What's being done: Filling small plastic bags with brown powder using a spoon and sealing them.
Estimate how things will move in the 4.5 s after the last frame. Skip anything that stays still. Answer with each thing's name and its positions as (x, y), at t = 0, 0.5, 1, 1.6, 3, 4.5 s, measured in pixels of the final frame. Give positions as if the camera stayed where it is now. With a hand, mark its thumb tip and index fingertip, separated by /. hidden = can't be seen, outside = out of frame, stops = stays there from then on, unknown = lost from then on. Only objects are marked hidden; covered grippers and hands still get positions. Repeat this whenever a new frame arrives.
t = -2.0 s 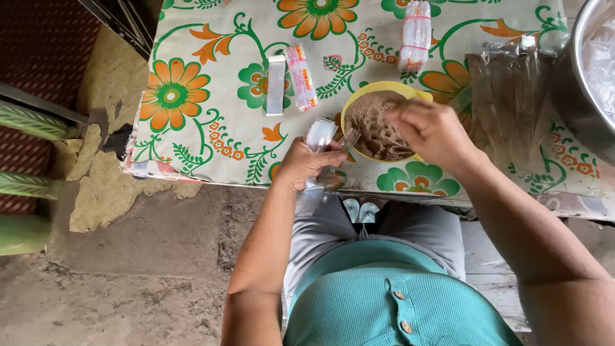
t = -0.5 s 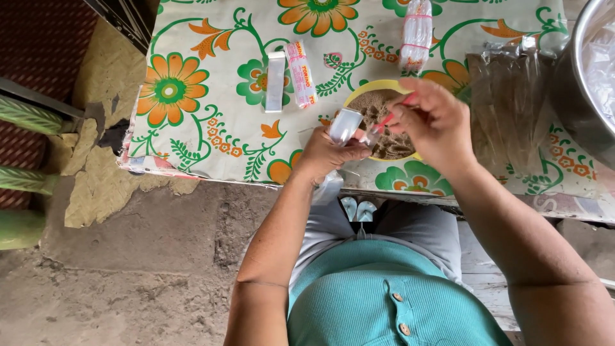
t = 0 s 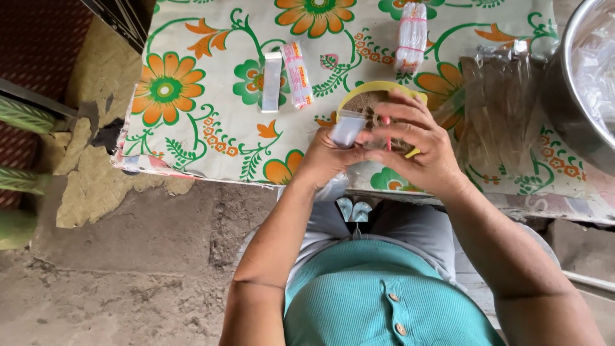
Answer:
stack of narrow empty plastic bags: (343, 140) (365, 147) (375, 164) (369, 154) (376, 149) (327, 145)
narrow clear plastic bag: (360, 154) (388, 147) (482, 81) (483, 99) hidden hidden
left hand: (381, 155)/(375, 134) (396, 162)/(397, 146) (405, 172)/(408, 165) (394, 157)/(402, 157) (398, 145)/(411, 133) (341, 113)/(347, 109)
right hand: (374, 147)/(376, 131) (407, 113)/(412, 113) outside (496, 140)/(496, 133) (428, 147)/(437, 117) (394, 119)/(394, 120)

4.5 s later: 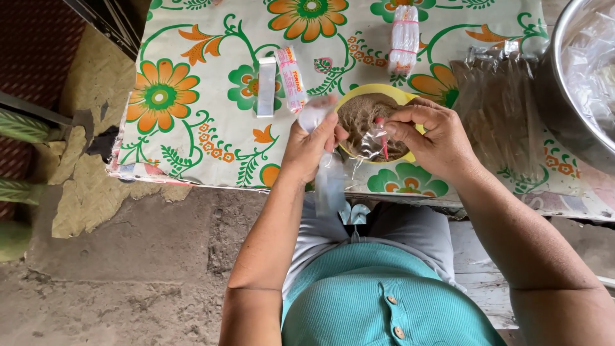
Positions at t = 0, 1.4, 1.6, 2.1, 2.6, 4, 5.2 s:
small red plastic spoon: (383, 139) (382, 134) (376, 130) (363, 121) (368, 125) (381, 127) (381, 127)
stack of narrow empty plastic bags: (322, 149) (314, 151) (309, 150) (307, 152) (312, 152) (338, 154) (369, 161)
narrow clear plastic bag: (363, 152) (335, 158) (328, 164) (323, 169) (330, 167) (363, 160) (502, 37)
left hand: (334, 117)/(340, 113) (349, 154)/(342, 146) (343, 157)/(336, 147) (338, 165)/(331, 151) (343, 168)/(335, 152) (371, 178)/(372, 144) (396, 180)/(399, 163)
right hand: (387, 121)/(387, 122) (387, 146)/(374, 142) (382, 135)/(369, 133) (370, 114)/(369, 98) (371, 114)/(376, 103) (368, 153)/(372, 152) outside

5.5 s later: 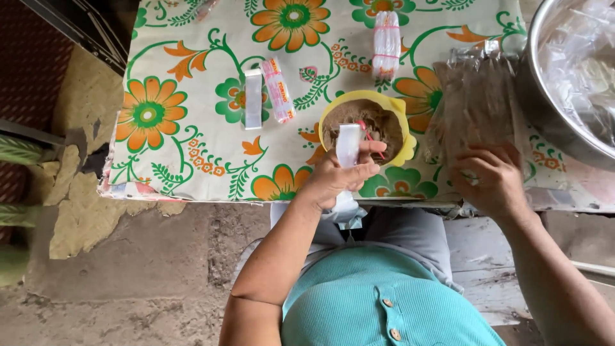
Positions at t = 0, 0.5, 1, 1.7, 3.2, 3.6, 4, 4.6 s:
stack of narrow empty plastic bags: (347, 161) (353, 159) (326, 152) (324, 151) (303, 165) (305, 166) (311, 162) (324, 150)
narrow clear plastic bag: hidden (369, 163) (357, 158) (348, 156) (320, 179) (318, 183) (324, 179) (339, 170)
left hand: (376, 168)/(383, 148) (383, 187)/(381, 161) (359, 167)/(352, 143) (358, 167)/(350, 161) (334, 173)/(327, 165) (335, 177)/(327, 168) (340, 175)/(332, 164) (356, 160)/(346, 150)
right hand: (451, 170)/(456, 166) (378, 155)/(378, 149) (372, 147)/(367, 145) (362, 156)/(362, 149) (375, 115)/(367, 102) (365, 126)/(359, 116) (376, 112)/(371, 105) (367, 145)/(350, 139)

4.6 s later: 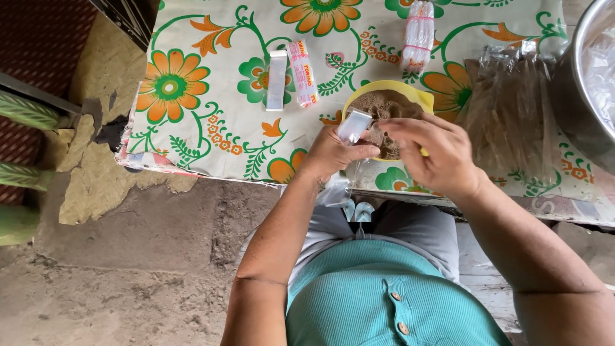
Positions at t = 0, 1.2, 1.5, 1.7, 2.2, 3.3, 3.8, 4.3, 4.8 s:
small red plastic spoon: hidden (399, 127) (399, 127) (399, 127) (399, 127) (399, 127) (399, 127) (389, 125) (382, 124)
stack of narrow empty plastic bags: (349, 137) (395, 177) (382, 168) (376, 165) (387, 150) (360, 140) (339, 140) (315, 148) (321, 148)
narrow clear plastic bag: (361, 159) (470, 113) (499, 82) (526, 70) hidden hidden hidden hidden hidden
narrow clear plastic bag: hidden hidden hidden hidden hidden (383, 158) (365, 150) (338, 158) (344, 159)
left hand: (380, 150)/(371, 139) (418, 202)/(424, 194) (405, 175)/(411, 177) (399, 177)/(407, 165) (409, 153)/(424, 137) (394, 159)/(387, 153) (371, 155)/(364, 147) (346, 156)/(340, 148) (352, 161)/(344, 150)
right hand: (400, 133)/(384, 124) (517, 37)/(533, 42) outside (575, 81)/(600, 86) (442, 172)/(451, 135) (416, 137)/(419, 120) (407, 131)/(398, 125) (398, 119)/(384, 120) (381, 123)/(379, 115)

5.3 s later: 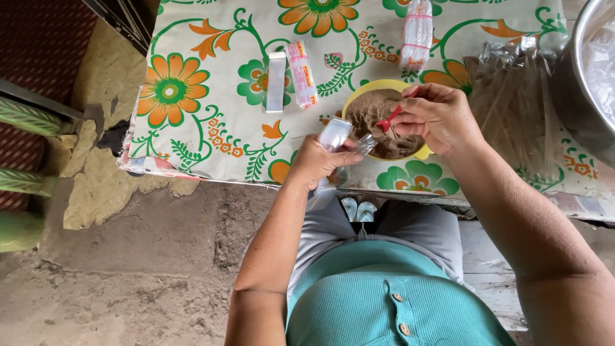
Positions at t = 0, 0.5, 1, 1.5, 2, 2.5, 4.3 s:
small red plastic spoon: (393, 115) (382, 129) (393, 112) (403, 107) (400, 112) (427, 94) (393, 125)
stack of narrow empty plastic bags: (332, 143) (342, 137) (329, 139) (344, 136) (349, 134) (342, 134) (384, 169)
narrow clear plastic bag: (352, 156) (358, 153) (352, 153) (361, 151) (367, 150) (365, 149) hidden
left hand: (362, 158)/(353, 143) (371, 152)/(365, 137) (359, 153)/(351, 138) (370, 152)/(362, 136) (382, 150)/(374, 133) (376, 143)/(367, 132) (406, 182)/(415, 173)
right hand: (400, 103)/(404, 97) (390, 126)/(388, 120) (403, 100)/(404, 92) (413, 93)/(417, 84) (404, 105)/(408, 92) (437, 84)/(444, 78) unknown

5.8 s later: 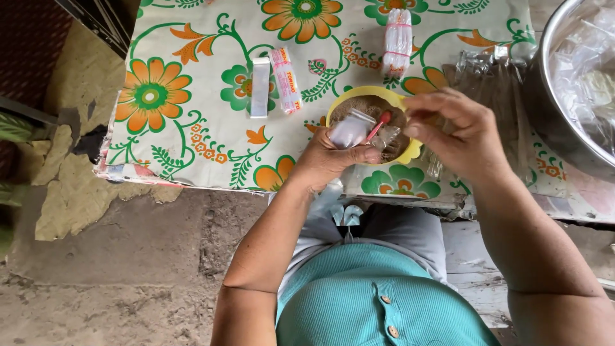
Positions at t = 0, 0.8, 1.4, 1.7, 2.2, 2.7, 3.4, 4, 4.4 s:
small red plastic spoon: (378, 128) (368, 138) (353, 116) (349, 121) (360, 121) (365, 119) (382, 114) (379, 135) (379, 135)
stack of narrow empty plastic bags: (346, 137) (302, 146) (294, 153) (292, 152) (300, 148) (305, 149) (322, 140) (342, 155) (375, 173)
narrow clear plastic bag: (378, 144) (327, 149) (316, 160) (317, 161) (324, 156) (328, 157) (342, 151) (366, 168) (451, 100)
left hand: (378, 154)/(372, 147) (335, 149)/(331, 145) (325, 162)/(318, 153) (323, 164)/(315, 154) (329, 161)/(321, 150) (332, 163)/(325, 150) (352, 154)/(345, 137) (372, 172)/(376, 142) (402, 188)/(406, 174)
right hand: (403, 133)/(401, 116) (375, 137)/(369, 129) (362, 103)/(360, 93) (356, 110)/(355, 103) (369, 104)/(370, 97) (372, 104)/(373, 99) (389, 122)/(387, 117) (367, 152)/(373, 155) (507, 17)/(515, 22)

